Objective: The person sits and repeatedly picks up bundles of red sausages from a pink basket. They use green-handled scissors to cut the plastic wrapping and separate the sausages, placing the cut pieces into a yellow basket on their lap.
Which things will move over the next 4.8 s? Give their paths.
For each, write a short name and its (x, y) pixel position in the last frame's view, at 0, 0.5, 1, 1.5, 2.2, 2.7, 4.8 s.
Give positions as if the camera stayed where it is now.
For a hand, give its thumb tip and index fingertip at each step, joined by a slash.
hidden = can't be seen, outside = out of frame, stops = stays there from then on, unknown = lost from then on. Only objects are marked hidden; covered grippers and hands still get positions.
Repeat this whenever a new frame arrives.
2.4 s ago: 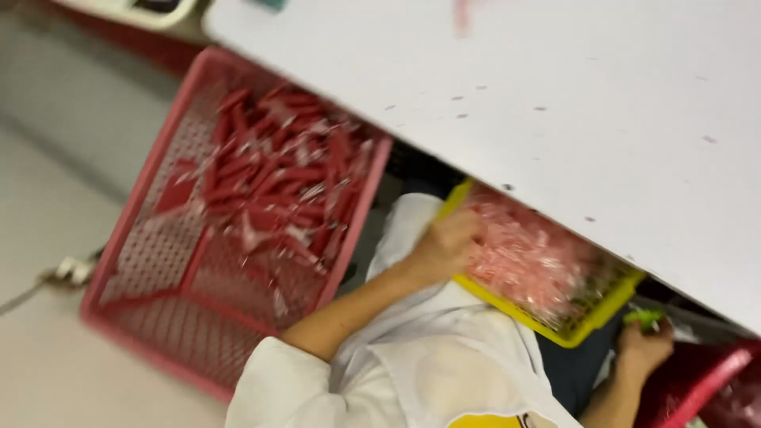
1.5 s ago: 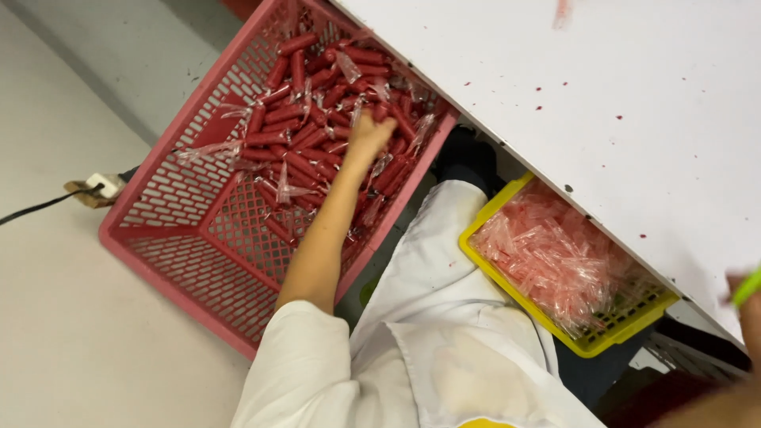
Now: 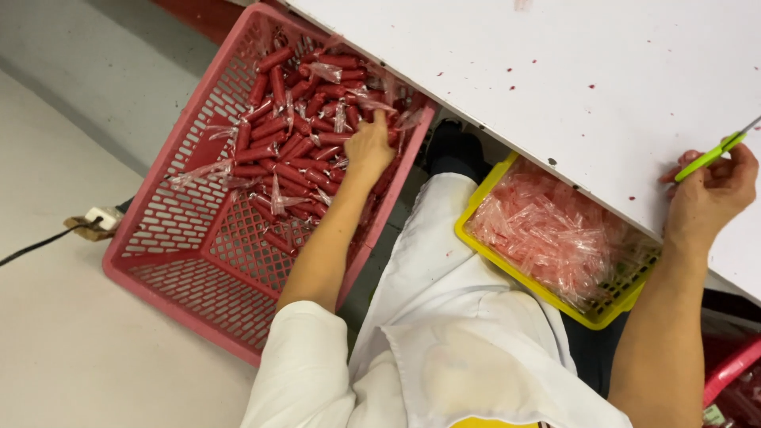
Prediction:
green-handled scissors: (717, 151) (536, 261) (563, 309) (557, 304) (560, 291) (563, 305) (652, 237)
bunch of red sausages: (376, 117) (457, 168) (550, 257) (531, 258) (549, 265) (557, 263) hidden
left hand: (383, 153)/(380, 115) (475, 204)/(461, 158) (539, 291)/(552, 254) (522, 282)/(535, 254) (541, 292)/(574, 255) (552, 292)/(594, 234) (322, 195)/(328, 178)
right hand: (702, 168)/(725, 143) (537, 280)/(545, 244) (554, 324)/(569, 296) (546, 319)/(557, 289) (559, 311)/(564, 279) (552, 322)/(563, 292) (631, 254)/(659, 219)

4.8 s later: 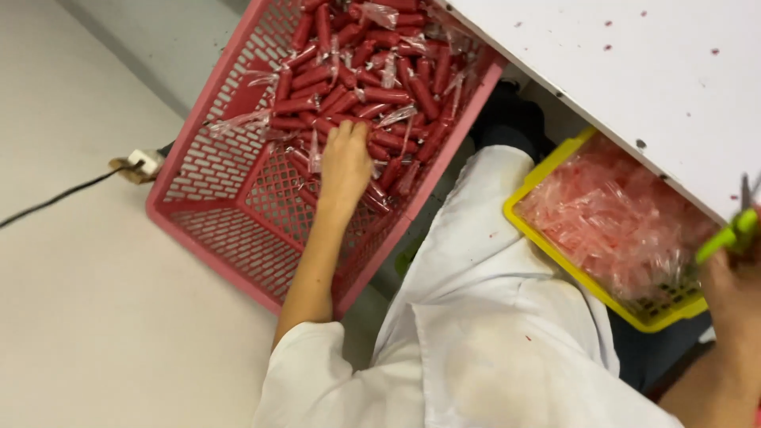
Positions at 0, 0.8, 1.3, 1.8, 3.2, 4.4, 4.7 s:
green-handled scissors: (735, 228) outside outside (715, 281) (629, 272) (612, 281) (601, 270)
bunch of red sausages: hidden hidden hidden hidden (338, 130) (623, 209) (613, 211)
right hand: (703, 245)/(748, 208) outside (759, 401)/outside (702, 301)/(730, 270) (629, 300)/(640, 263) (593, 296)/(607, 268) (588, 292)/(607, 261)

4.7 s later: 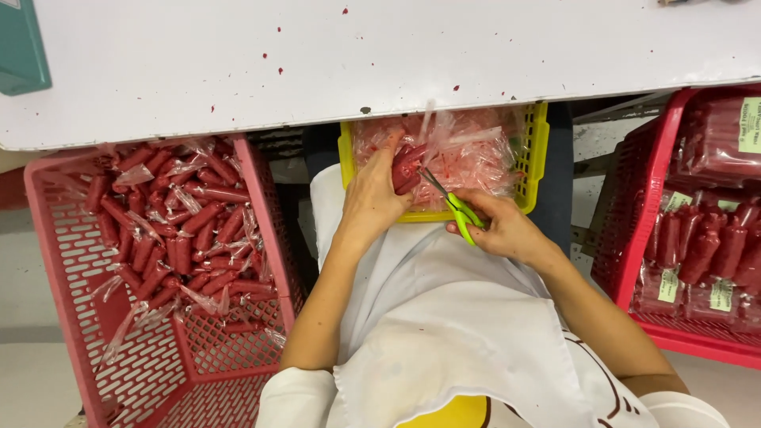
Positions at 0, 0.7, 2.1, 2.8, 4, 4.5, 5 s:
green-handled scissors: (454, 206) (479, 205) (486, 230) (487, 230) (572, 207) (743, 267) (537, 111)
bunch of red sausages: (407, 168) (426, 187) (427, 203) (430, 205) (555, 197) hidden hidden
left hand: (411, 196)/(402, 130) (423, 212)/(419, 177) (449, 216)/(440, 201) (451, 219)/(445, 200) (581, 202)/(577, 187) (564, 237)/(574, 226) (227, 247)/(221, 230)
right hand: (461, 230)/(453, 196) (471, 226)/(472, 191) (488, 254)/(482, 221) (487, 254)/(480, 219) (545, 216)/(572, 175) (727, 264)/outside (529, 104)/(526, 97)

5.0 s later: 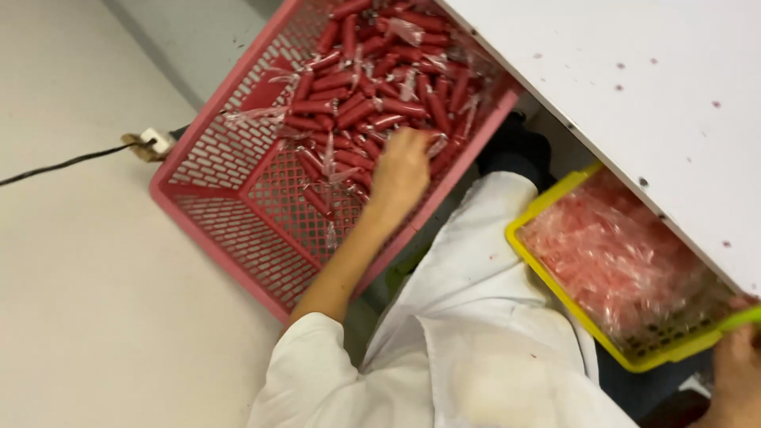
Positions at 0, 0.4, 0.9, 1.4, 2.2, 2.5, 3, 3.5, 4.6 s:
green-handled scissors: (742, 317) (734, 186) (727, 186) (727, 187) (732, 188) (731, 197) (566, 267) (582, 297) (591, 330)
bunch of red sausages: hidden hidden hidden hidden (350, 97) (350, 102) (425, 104) (587, 215) (640, 282)
left hand: (422, 151)/(432, 136) (366, 132)/(354, 86) (373, 125)/(366, 104) (318, 96)/(308, 107) (346, 124)/(340, 99) (348, 129)/(338, 98) (441, 124)/(418, 94) (584, 229)/(605, 191) (639, 253)/(655, 256)
right hand: (745, 308)/(744, 300) (733, 161)/(747, 154) (720, 168)/(739, 160) (716, 169)/(736, 163) (717, 172)/(741, 167) (706, 188)/(734, 175) (550, 290)/(571, 255) (558, 312)/(587, 283) (570, 337)/(600, 311)

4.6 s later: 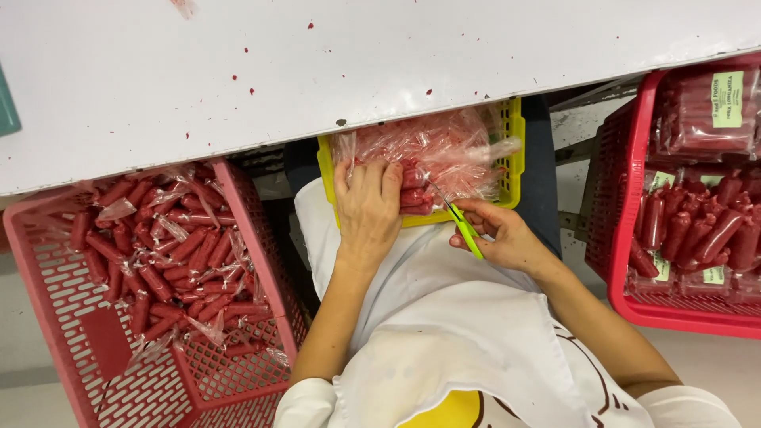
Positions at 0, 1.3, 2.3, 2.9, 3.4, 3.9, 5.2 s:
green-handled scissors: (460, 222) (452, 232) (448, 217) (557, 190) outside outside (435, 185)
bunch of red sausages: (411, 190) (351, 169) (375, 164) (507, 168) outside hidden hidden
left hand: (387, 176)/(398, 166) (345, 155)/(365, 131) (380, 150)/(386, 139) (550, 182)/(509, 150) (474, 198)/(474, 199) (438, 227)/(450, 225) (256, 253)/(212, 247)
right hand: (455, 243)/(450, 204) (447, 251)/(441, 215) (447, 244)/(441, 211) (524, 205)/(561, 150) outside outside (455, 200)/(428, 169)

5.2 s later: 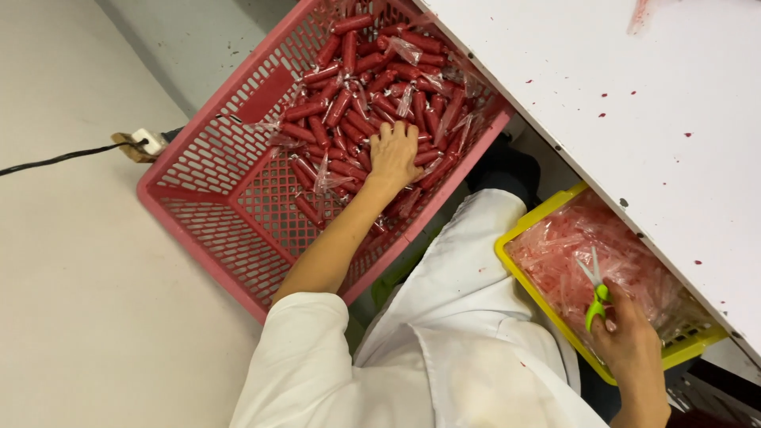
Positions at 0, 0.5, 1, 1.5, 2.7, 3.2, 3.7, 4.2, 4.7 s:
green-handled scissors: (597, 295) (598, 307) (589, 313) (604, 328) (589, 348) (593, 336) (594, 341) stops
bunch of red sausages: hidden hidden (426, 162) (419, 162) (558, 262) (583, 288) (589, 306) (570, 304) (588, 258)
left hand: (421, 172)/(411, 134) (402, 155)/(393, 120) (415, 179)/(422, 159) (424, 186)/(405, 130) (546, 281)/(569, 256) (588, 296)/(616, 282) (591, 311)/(619, 297) (561, 304)/(592, 295) (595, 264)/(607, 252)
right hand: (599, 320)/(606, 281) (597, 333)/(608, 294) (591, 339)/(599, 303) (597, 350)/(613, 319) (570, 358)/(592, 332) (576, 344)/(596, 316) (580, 350)/(602, 322) (577, 360)/(601, 331) (581, 363)/(608, 334)

